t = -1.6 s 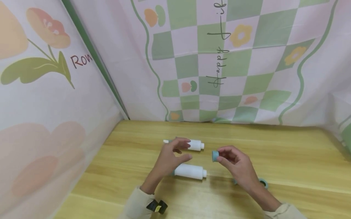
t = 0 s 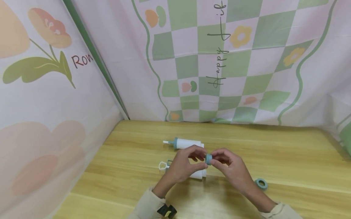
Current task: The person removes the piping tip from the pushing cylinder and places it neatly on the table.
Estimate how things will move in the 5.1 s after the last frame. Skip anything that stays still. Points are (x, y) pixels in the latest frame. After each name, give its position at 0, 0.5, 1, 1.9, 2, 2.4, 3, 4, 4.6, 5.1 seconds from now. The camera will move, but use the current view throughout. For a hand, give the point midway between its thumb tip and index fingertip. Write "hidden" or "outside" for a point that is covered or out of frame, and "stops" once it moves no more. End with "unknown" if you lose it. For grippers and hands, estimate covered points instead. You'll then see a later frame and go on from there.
teal screw ring: (208, 159) (205, 156) (204, 157) (205, 160) (205, 160) (204, 160) (204, 159) (208, 158) (211, 158) (219, 155)
right hand: (217, 157) (219, 157) (222, 159) (220, 160) (219, 161) (219, 161) (218, 158) (216, 157) (220, 156) (227, 154)

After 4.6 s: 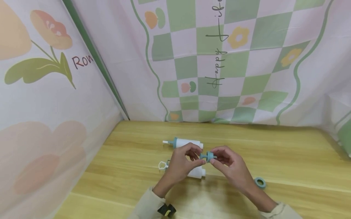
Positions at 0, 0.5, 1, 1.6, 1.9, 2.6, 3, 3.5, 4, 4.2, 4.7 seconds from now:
teal screw ring: (210, 157) (218, 154) (233, 148) (247, 149) (249, 146) (251, 145) (251, 147) (248, 149) stops
long teal piping tip: (206, 157) (209, 155) (210, 152) (221, 143) (224, 141) (230, 140) (232, 142) (232, 145) (231, 149) stops
left hand: (212, 156) (211, 155) (212, 153) (222, 145) (226, 144) (232, 143) (235, 144) (234, 147) (232, 148) stops
right hand: (218, 156) (225, 154) (241, 148) (255, 147) (256, 145) (257, 144) (258, 147) (254, 149) stops

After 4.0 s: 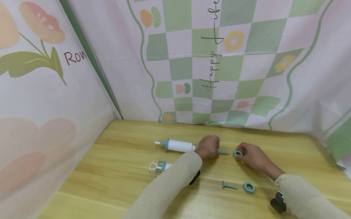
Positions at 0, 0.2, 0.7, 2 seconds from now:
long teal piping tip: (223, 152) (223, 153) (223, 154) (224, 159)
left hand: (224, 152) (223, 153) (224, 153) (213, 140)

